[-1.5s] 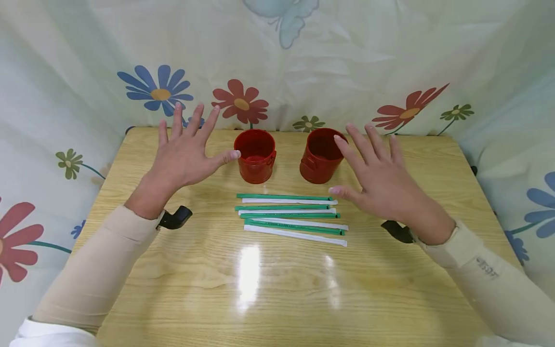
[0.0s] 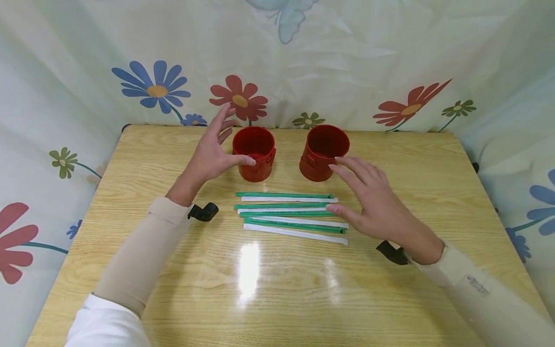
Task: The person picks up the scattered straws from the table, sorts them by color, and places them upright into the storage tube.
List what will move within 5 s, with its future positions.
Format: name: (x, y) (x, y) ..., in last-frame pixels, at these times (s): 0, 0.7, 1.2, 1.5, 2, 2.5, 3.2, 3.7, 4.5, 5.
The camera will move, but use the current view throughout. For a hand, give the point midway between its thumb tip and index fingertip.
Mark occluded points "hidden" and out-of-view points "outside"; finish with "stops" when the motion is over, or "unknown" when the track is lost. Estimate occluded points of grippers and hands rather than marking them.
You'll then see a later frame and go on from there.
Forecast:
white wrapped straw: (290, 200) (290, 200) (289, 200) (289, 200) (293, 203) (301, 174) (301, 117) (289, 83) (265, 65) (259, 71)
right hand: (340, 187) (336, 194) (328, 201) (330, 204) (340, 205) (333, 197) (312, 165) (295, 141) (276, 118) (272, 118)

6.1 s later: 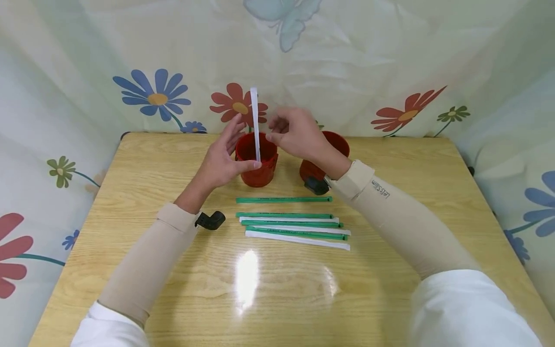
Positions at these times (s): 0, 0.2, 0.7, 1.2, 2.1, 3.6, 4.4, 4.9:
white wrapped straw: (289, 220) (289, 220) (289, 220) (289, 220) (288, 217) (296, 128) (277, 80) (270, 87)
right hand: (280, 134) (287, 146) (310, 187) (327, 215) (334, 220) (308, 178) (283, 136) (278, 136)

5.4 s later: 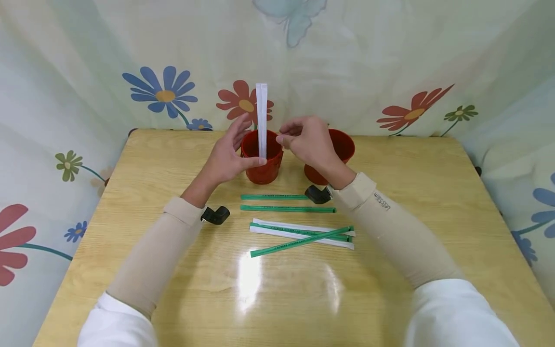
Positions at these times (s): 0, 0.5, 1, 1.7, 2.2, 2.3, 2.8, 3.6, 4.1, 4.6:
white wrapped straw: (304, 227) (304, 227) (304, 227) (301, 225) (298, 201) (299, 192) (303, 168) (299, 100) (283, 99) (270, 123)
right hand: (290, 137) (311, 177) (326, 221) (323, 226) (326, 206) (326, 199) (318, 184) (304, 127) (290, 120) (301, 164)

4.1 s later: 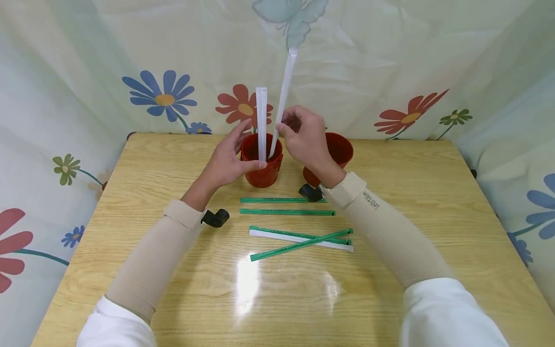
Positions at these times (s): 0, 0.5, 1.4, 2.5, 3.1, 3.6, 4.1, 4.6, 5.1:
white wrapped straw: (283, 102) (271, 124) stops
white wrapped straw: (301, 240) (301, 240) (299, 235) (278, 231) (282, 209) (301, 123) (297, 85) (289, 82) (278, 95)
green wrapped straw: (302, 244) (302, 244) (306, 244) (267, 222) stops
right hand: (290, 123) (301, 166) (339, 247) (332, 240) (314, 235) (303, 172) (294, 139) (290, 125) (287, 131)

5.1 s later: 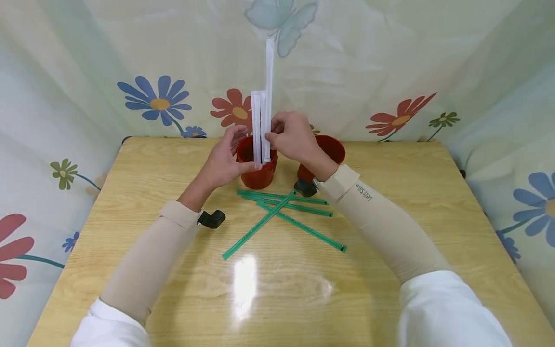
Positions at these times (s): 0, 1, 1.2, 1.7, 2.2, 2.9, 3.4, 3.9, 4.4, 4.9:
white wrapped straw: (269, 99) (273, 125) stops
green wrapped straw: (260, 224) (260, 224) (260, 224) (260, 224) (270, 225) (282, 227) (314, 213) (357, 139) (356, 92) (340, 102)
left hand: (267, 145) (268, 146) (267, 143) (305, 136) (330, 142) (337, 147) (335, 139) stops
right hand: (279, 134) (300, 147) (310, 164) (306, 206) (291, 211) (313, 217) (358, 211) (358, 172) (349, 135) (341, 138)

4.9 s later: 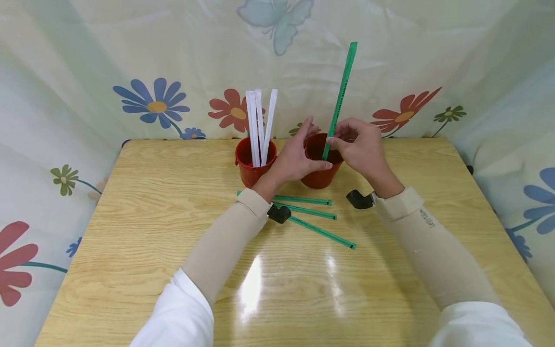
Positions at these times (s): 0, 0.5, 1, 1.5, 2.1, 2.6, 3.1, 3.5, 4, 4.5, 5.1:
green wrapped straw: (340, 100) (322, 126) stops
green wrapped straw: (310, 227) (310, 227) (306, 230) (307, 242) (317, 216) (358, 161) (376, 92) (353, 100) (335, 114) (330, 126) (330, 126)
right hand: (341, 137) (338, 180) (326, 233) (335, 241) (349, 219) (363, 180) (366, 126) (356, 123) (345, 138) (346, 138) (321, 214)

